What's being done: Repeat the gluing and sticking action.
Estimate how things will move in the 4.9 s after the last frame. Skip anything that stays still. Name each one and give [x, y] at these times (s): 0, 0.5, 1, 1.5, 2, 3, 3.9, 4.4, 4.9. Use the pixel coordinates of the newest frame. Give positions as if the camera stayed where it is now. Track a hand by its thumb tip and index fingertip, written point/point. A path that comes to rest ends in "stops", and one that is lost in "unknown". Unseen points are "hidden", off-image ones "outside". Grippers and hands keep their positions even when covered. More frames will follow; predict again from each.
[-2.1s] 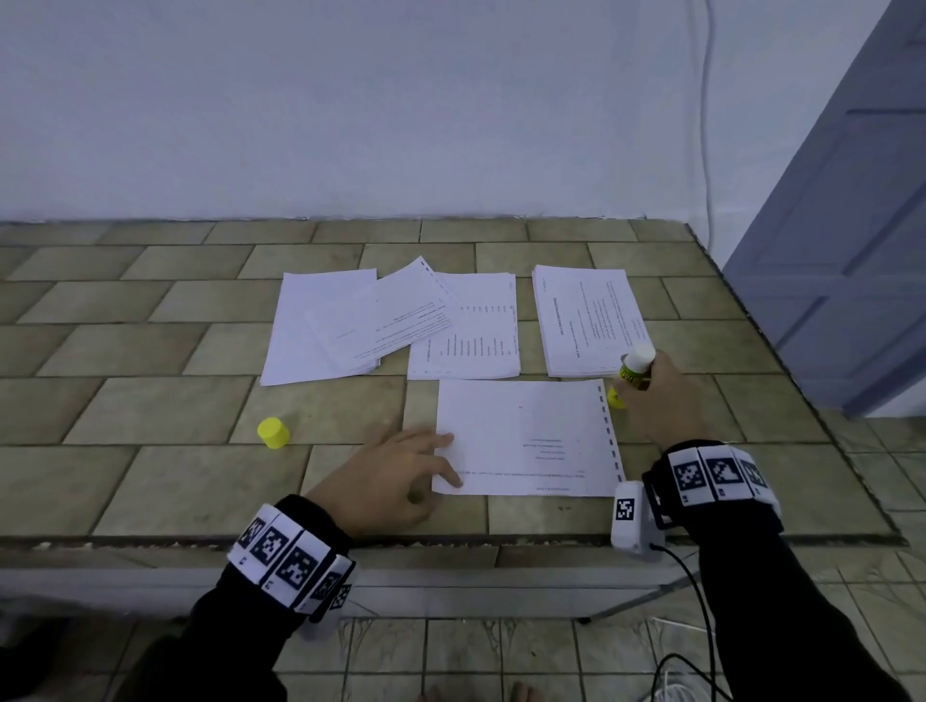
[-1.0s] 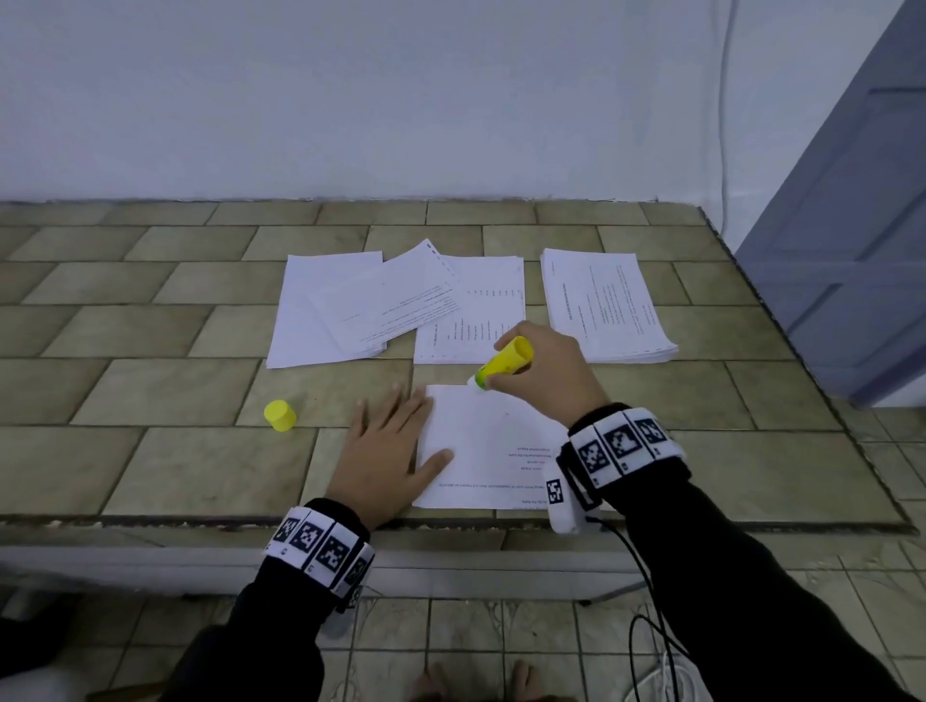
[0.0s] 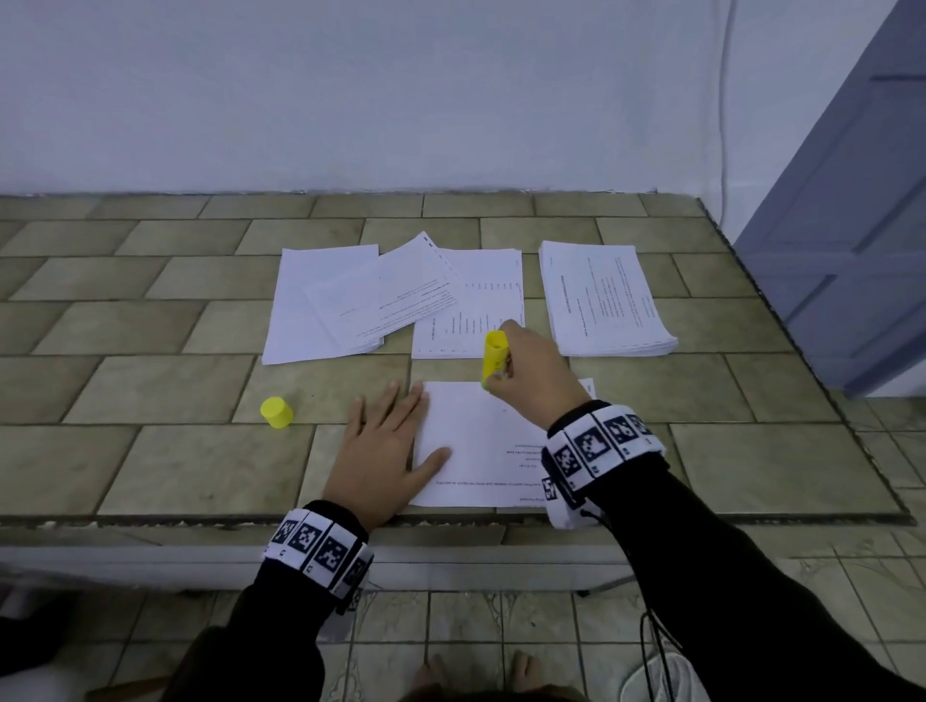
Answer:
yellow glue stick: [495, 359] [606, 351] [434, 401] [501, 395] [599, 390] [515, 454] [484, 451] [435, 425] [451, 370]
left hand: [446, 446]/[427, 390] [447, 446]/[427, 389] [460, 456]/[435, 389] [455, 458]/[425, 391] [434, 438]/[427, 391] [424, 433]/[425, 394] [428, 435]/[428, 395] [424, 436]/[430, 398] [432, 438]/[427, 393]
right hand: [491, 375]/[495, 354] [600, 361]/[611, 352] [427, 421]/[437, 406] [495, 415]/[506, 414] [588, 400]/[599, 402] [503, 474]/[504, 461] [472, 477]/[475, 454] [432, 448]/[434, 429] [450, 386]/[457, 372]

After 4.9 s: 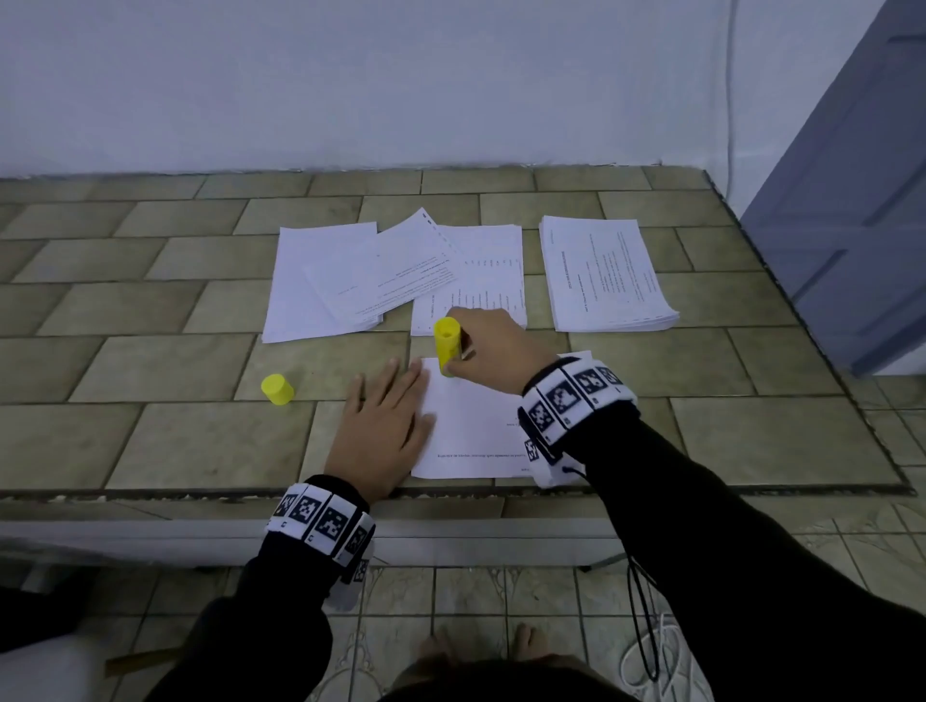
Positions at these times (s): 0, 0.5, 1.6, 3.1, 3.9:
yellow glue stick: [449, 344] [499, 421] [538, 381] [604, 367] [661, 324]
left hand: [430, 412]/[426, 369] [453, 433]/[424, 366] [443, 427]/[412, 362] stops
right hand: [448, 361]/[454, 347] [495, 441]/[491, 423] [529, 400]/[531, 389] [604, 375]/[600, 356] [641, 328]/[683, 304]

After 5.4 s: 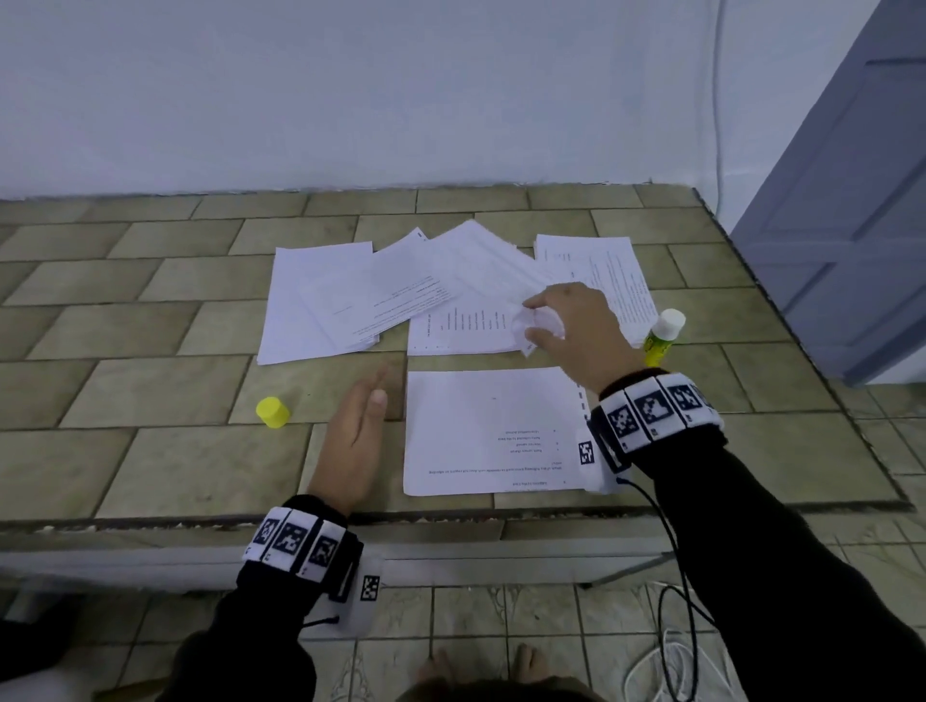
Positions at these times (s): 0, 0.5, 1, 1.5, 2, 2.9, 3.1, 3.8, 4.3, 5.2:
printed sheet with bold heading: [499, 276] [493, 378] [503, 411] [503, 434] stops
left hand: [380, 392]/[389, 366] [423, 408]/[431, 370] [436, 417]/[447, 396] [434, 439]/[441, 414] [433, 452]/[438, 423] [432, 456]/[437, 424] [432, 457]/[436, 426] [454, 417]/[433, 376] [448, 420]/[432, 382] [446, 421]/[429, 382]
right hand: [529, 328]/[527, 304] [558, 425]/[532, 393] [580, 429]/[578, 400] [585, 447]/[576, 417] [585, 451]/[572, 419] [584, 453]/[572, 420] [583, 452]/[570, 419] [575, 455]/[581, 436] [509, 435]/[521, 388] [546, 417]/[553, 372]

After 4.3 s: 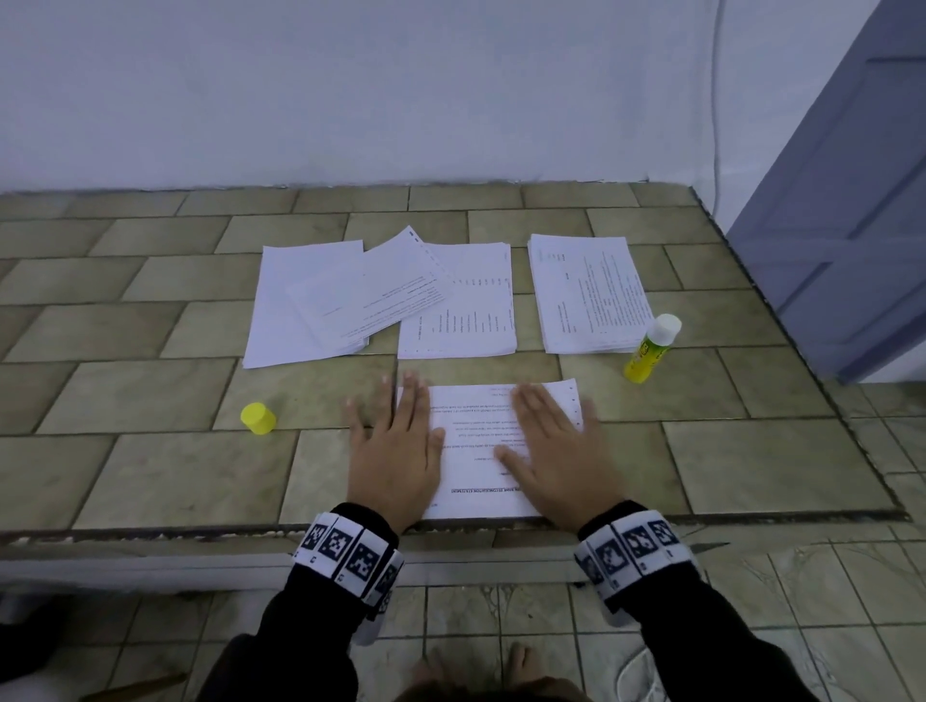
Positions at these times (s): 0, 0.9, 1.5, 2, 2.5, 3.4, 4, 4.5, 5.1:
printed sheet with bold heading: [488, 449] [488, 449] [488, 449] [488, 449] [495, 450] [526, 308] [498, 294] [491, 294] [458, 295]
punched sheet with printed paragraphs: [369, 288] [369, 288] [369, 288] [369, 288] [369, 288] [369, 288] [374, 288] [364, 288] [349, 252]
left hand: [438, 425]/[422, 385] [436, 426]/[420, 386] [438, 426]/[421, 388] [442, 425]/[421, 385] [448, 423]/[416, 379] [364, 322]/[345, 306] [366, 328]/[326, 317] [368, 332]/[319, 331] [352, 261]/[313, 277]
right hand: [500, 441]/[513, 392] [538, 423]/[546, 376] [478, 455]/[497, 392] [546, 399]/[538, 377] [560, 380]/[553, 381] [581, 297]/[568, 299] [532, 314]/[532, 305] [531, 319]/[528, 309] [507, 313]/[507, 304]

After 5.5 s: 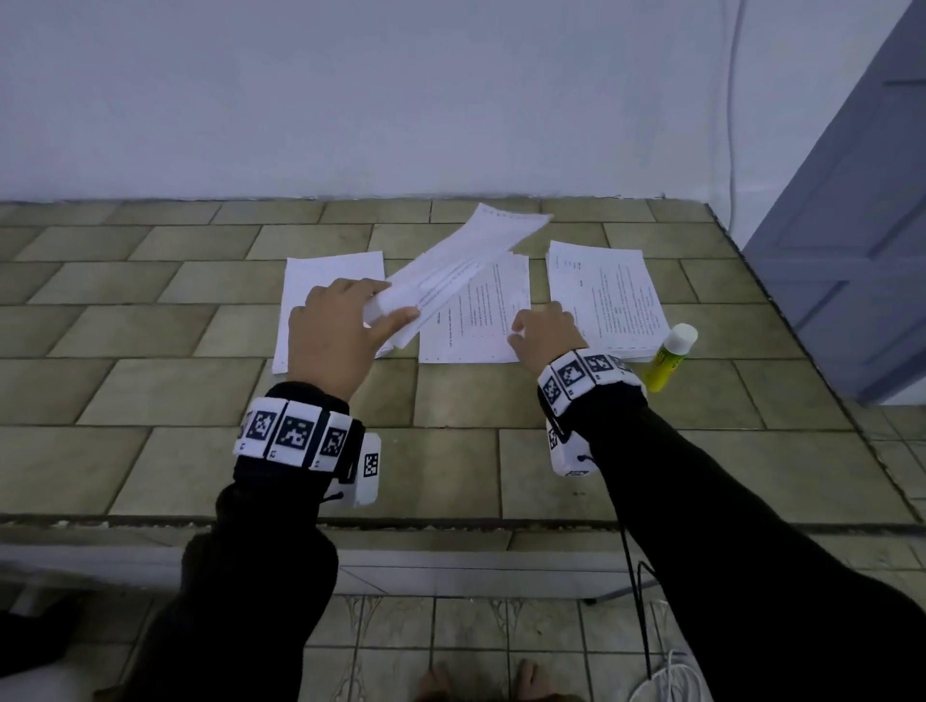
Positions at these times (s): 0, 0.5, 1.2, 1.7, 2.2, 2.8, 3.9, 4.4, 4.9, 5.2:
yellow glue stick: [670, 358] [670, 358] [659, 357] [495, 373] [426, 363] [523, 364] [422, 397] [467, 396] [595, 392] [498, 423]
punched sheet with printed paragraphs: [451, 269] [505, 441] [500, 449] [487, 444] stops
left hand: [415, 305]/[384, 290] [454, 469]/[447, 406] [423, 434]/[422, 404] [439, 439]/[417, 391] [441, 437]/[408, 387] [437, 439]/[407, 386] [440, 437]/[416, 391] [455, 449]/[415, 390] [430, 432]/[414, 386] [412, 431]/[415, 394]
right hand: [519, 325]/[523, 324] [642, 321]/[669, 280] [639, 362]/[654, 339] [479, 388]/[493, 347] [421, 385]/[433, 360] [519, 375]/[531, 367] [416, 412]/[426, 397] [460, 412]/[471, 408] [578, 404]/[593, 405] [483, 441]/[498, 438]

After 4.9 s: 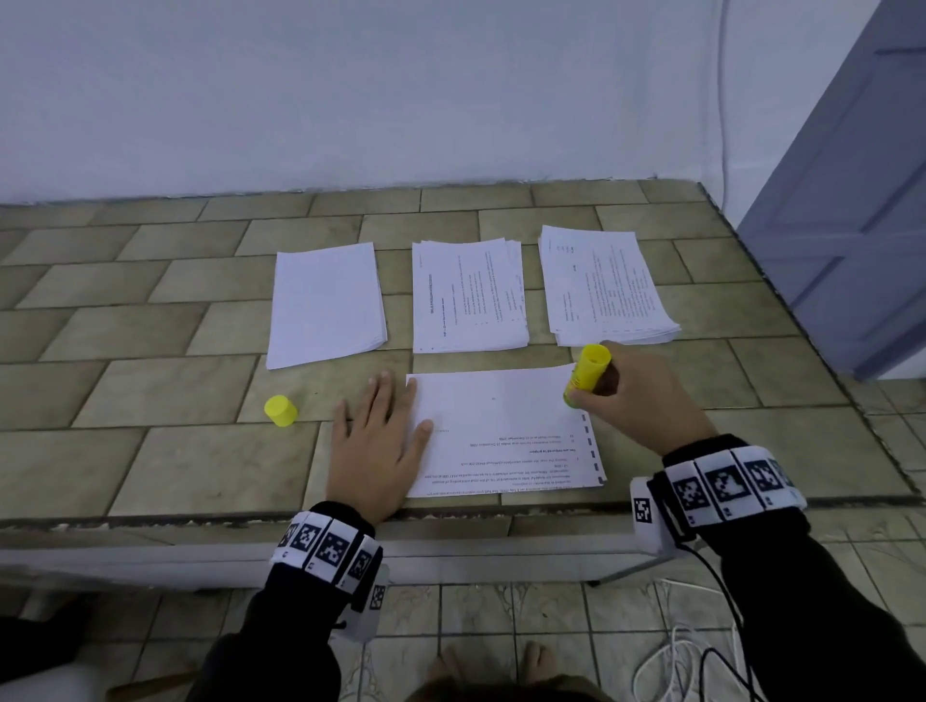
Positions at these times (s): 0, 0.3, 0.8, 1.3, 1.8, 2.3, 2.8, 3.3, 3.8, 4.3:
yellow glue stick: [587, 373] [490, 408] [429, 444] [566, 438] [561, 425] [421, 446] [425, 365] [500, 416] [500, 424] [507, 348]
left hand: [427, 421]/[409, 376] [409, 421]/[411, 384] [411, 426]/[412, 387] [408, 422]/[411, 390] [411, 423]/[405, 383] [412, 429]/[408, 386] [407, 422]/[406, 389] [408, 422]/[407, 383] [443, 444]/[406, 380] [441, 441]/[403, 381]
right hand: [573, 388]/[589, 389] [480, 429]/[495, 425] [421, 462]/[424, 442] [549, 459]/[556, 451] [547, 450]/[547, 414] [417, 467]/[419, 450] [423, 384]/[429, 365] [487, 437]/[494, 419] [493, 445]/[497, 428] [503, 368]/[511, 358]

